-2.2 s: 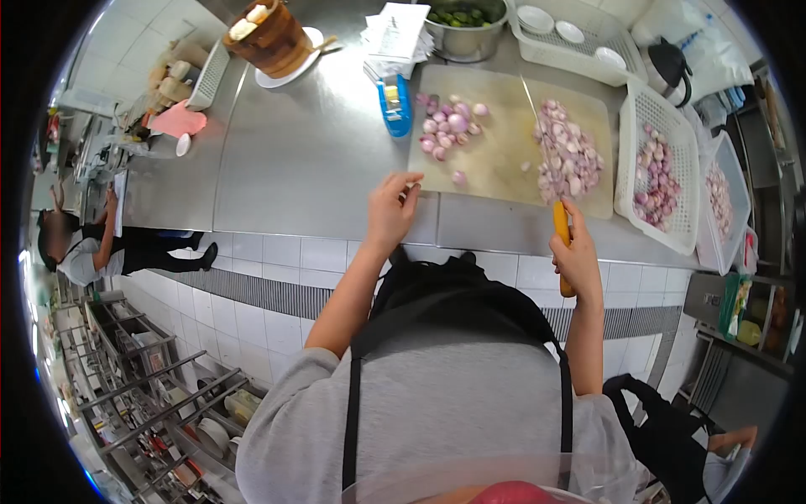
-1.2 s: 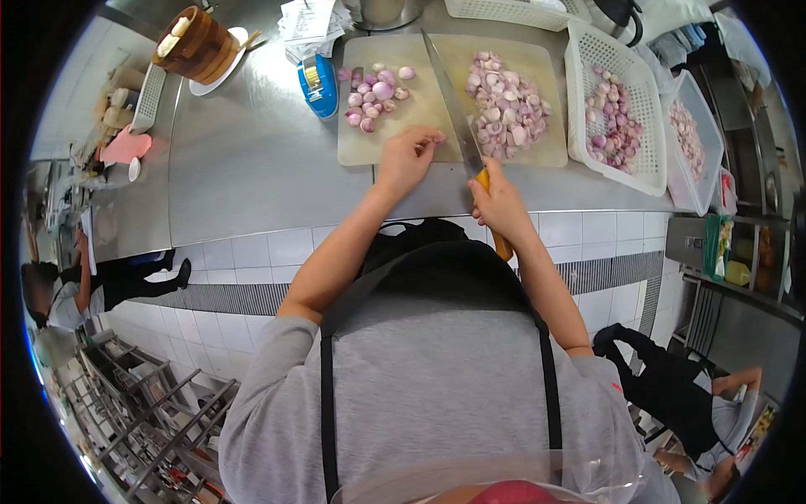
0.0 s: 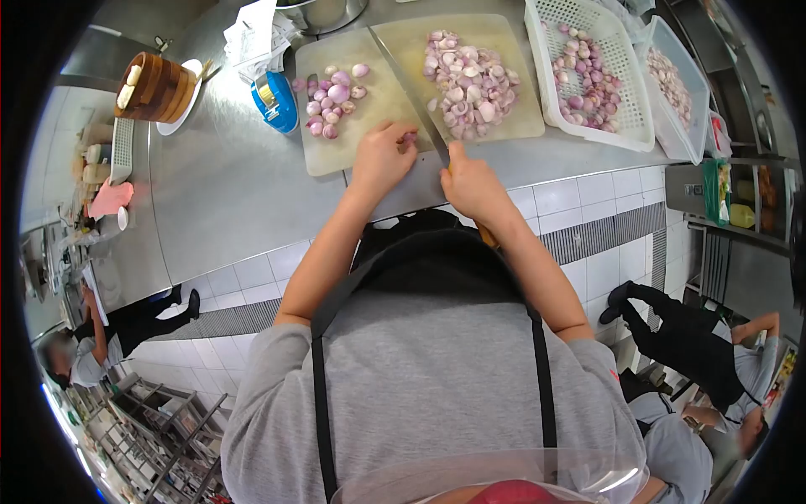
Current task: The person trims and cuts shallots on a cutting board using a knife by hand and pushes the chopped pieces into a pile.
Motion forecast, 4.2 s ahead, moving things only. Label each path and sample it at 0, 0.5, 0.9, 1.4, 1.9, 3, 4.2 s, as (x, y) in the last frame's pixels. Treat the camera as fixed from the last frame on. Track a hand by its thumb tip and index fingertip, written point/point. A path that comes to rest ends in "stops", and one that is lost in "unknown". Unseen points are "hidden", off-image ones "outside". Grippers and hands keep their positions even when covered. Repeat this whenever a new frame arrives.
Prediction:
peeled purple shallot: (411, 137) (424, 139) (427, 139) (429, 138) (429, 137) (423, 137) (418, 137)
left hand: (408, 138)/(413, 123) (423, 137)/(424, 132) (423, 136)/(423, 132) (426, 136)/(425, 131) (431, 143)/(428, 127) (420, 136)/(419, 134) (419, 134)/(416, 132)
right hand: (447, 167)/(456, 153) (449, 161)/(462, 151) (448, 163)/(459, 150) (443, 161)/(456, 147) (451, 161)/(459, 151) (446, 161)/(447, 135) (435, 157)/(446, 137)

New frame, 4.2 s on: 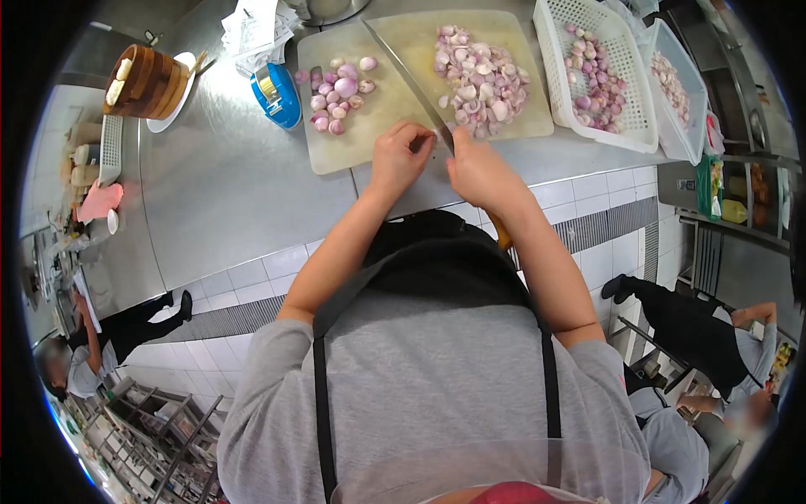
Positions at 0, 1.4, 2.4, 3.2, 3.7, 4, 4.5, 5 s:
large knife with yellow handle: (440, 126) (440, 130) (437, 131) (465, 108) (453, 126) (446, 127) stops
peeled purple shallot: (368, 63) (368, 63) (368, 63) (403, 104) (426, 133) (418, 132) (430, 131) (429, 131)
left hand: (431, 132)/(429, 130) (430, 128)/(429, 132) (428, 127)/(427, 130) (384, 48)/(385, 36) (429, 134)/(429, 121) (420, 134)/(419, 122) (430, 131)/(429, 123) (426, 131)/(428, 124)
right hand: (449, 155)/(460, 135) (460, 162)/(459, 142) (459, 169)/(461, 150) (474, 139)/(487, 116) (462, 154)/(473, 136) (452, 156)/(466, 141) (463, 158)/(468, 143) (463, 167)/(464, 155)

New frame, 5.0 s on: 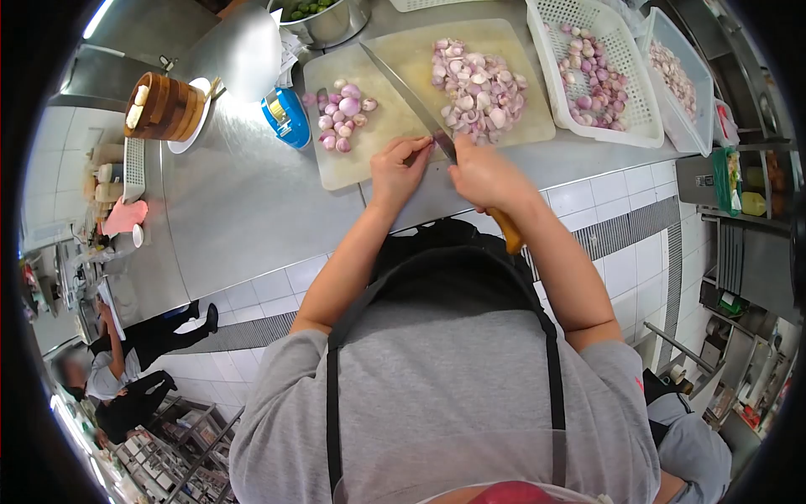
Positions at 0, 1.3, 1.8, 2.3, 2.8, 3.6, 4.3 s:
large knife with yellow handle: (441, 137) (437, 139) (430, 136) (427, 137) (423, 138) (430, 143) (432, 146)
right hand: (462, 176)/(464, 165) (456, 163)/(455, 144) (450, 164)/(449, 146) (447, 164)/(449, 150) (440, 169)/(444, 153) (447, 166)/(450, 151) (448, 172)/(451, 158)

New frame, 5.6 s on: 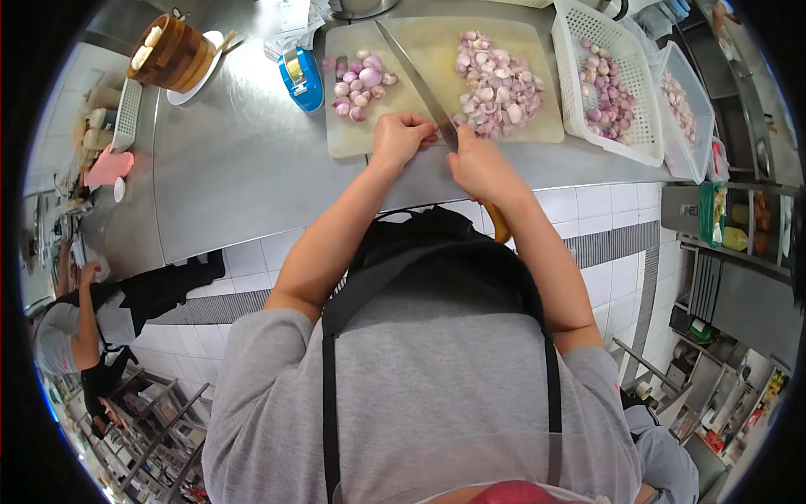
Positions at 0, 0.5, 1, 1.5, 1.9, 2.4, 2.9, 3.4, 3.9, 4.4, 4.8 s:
large knife with yellow handle: (446, 127) (448, 130) (444, 128) (460, 116) (503, 96) (489, 95) (485, 118) (553, 112) (564, 124) (564, 128) (539, 125)
pile of chopped shallots: (499, 84) (499, 84) (499, 84) (499, 84) (499, 84) (516, 81) (516, 89) (505, 87) (512, 83) (515, 92) (501, 91)
left hand: (435, 121)/(433, 123) (434, 121)/(433, 124) (432, 121)/(430, 123) (438, 117)/(435, 108) (496, 131)/(505, 101) (502, 144)/(518, 111) (500, 128)/(515, 104) (463, 137)/(479, 140) (486, 145)/(499, 145) (504, 104)/(496, 97) (470, 159)/(467, 154)
right hand: (458, 144)/(465, 127) (459, 160)/(470, 150) (451, 156)/(461, 145) (467, 142)/(477, 129) (508, 125)/(513, 116) (518, 137)/(535, 120) (518, 152)/(533, 133) (556, 150)/(579, 142) (558, 160)/(583, 155) (558, 159)/(581, 154) (538, 158)/(552, 143)

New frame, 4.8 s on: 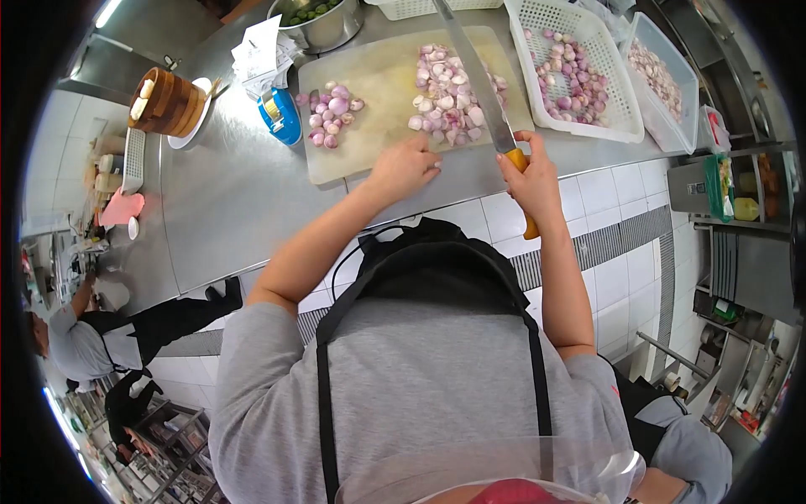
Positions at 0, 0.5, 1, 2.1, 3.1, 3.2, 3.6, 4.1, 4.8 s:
large knife with yellow handle: (496, 122) (495, 118) (446, 136) (424, 138) (439, 126) (432, 131) (423, 137) (414, 133) (407, 130)
peeled purple shallot: (356, 105) (356, 105) hidden (406, 143) (402, 138) stops
left hand: (438, 168)/(436, 163) (425, 118)/(425, 114) (327, 100)/(326, 93) (411, 141)/(405, 136) (474, 202)/(475, 193) (416, 143)/(410, 136) (406, 138)/(402, 134) stops
right hand: (500, 155)/(514, 137) (502, 160)/(515, 143) (458, 163)/(464, 148) (441, 160)/(449, 150) (457, 142)/(462, 131) (448, 151)/(456, 140) (435, 157)/(446, 147) (427, 159)/(437, 147) (429, 153)/(429, 137)

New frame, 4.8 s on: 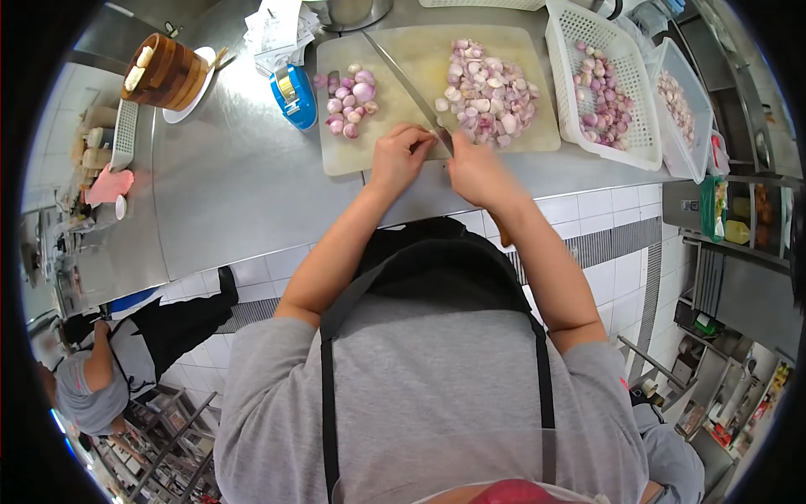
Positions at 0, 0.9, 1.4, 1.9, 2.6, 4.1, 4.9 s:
large knife with yellow handle: (438, 130) (450, 128) (456, 133) (459, 134) (463, 129) (589, 229) (655, 206)
left hand: (430, 137)/(428, 133) (430, 143)/(440, 133) (460, 194)/(467, 177) (468, 203)/(482, 193) (452, 170)/(445, 170) (420, 153)/(418, 153) (493, 182)/(472, 176)
right hand: (460, 157)/(459, 140) (460, 152)/(467, 145) (467, 149)/(473, 142) (471, 148)/(474, 137) (477, 142)/(479, 133) (583, 247)/(595, 221) (644, 227)/(646, 202)

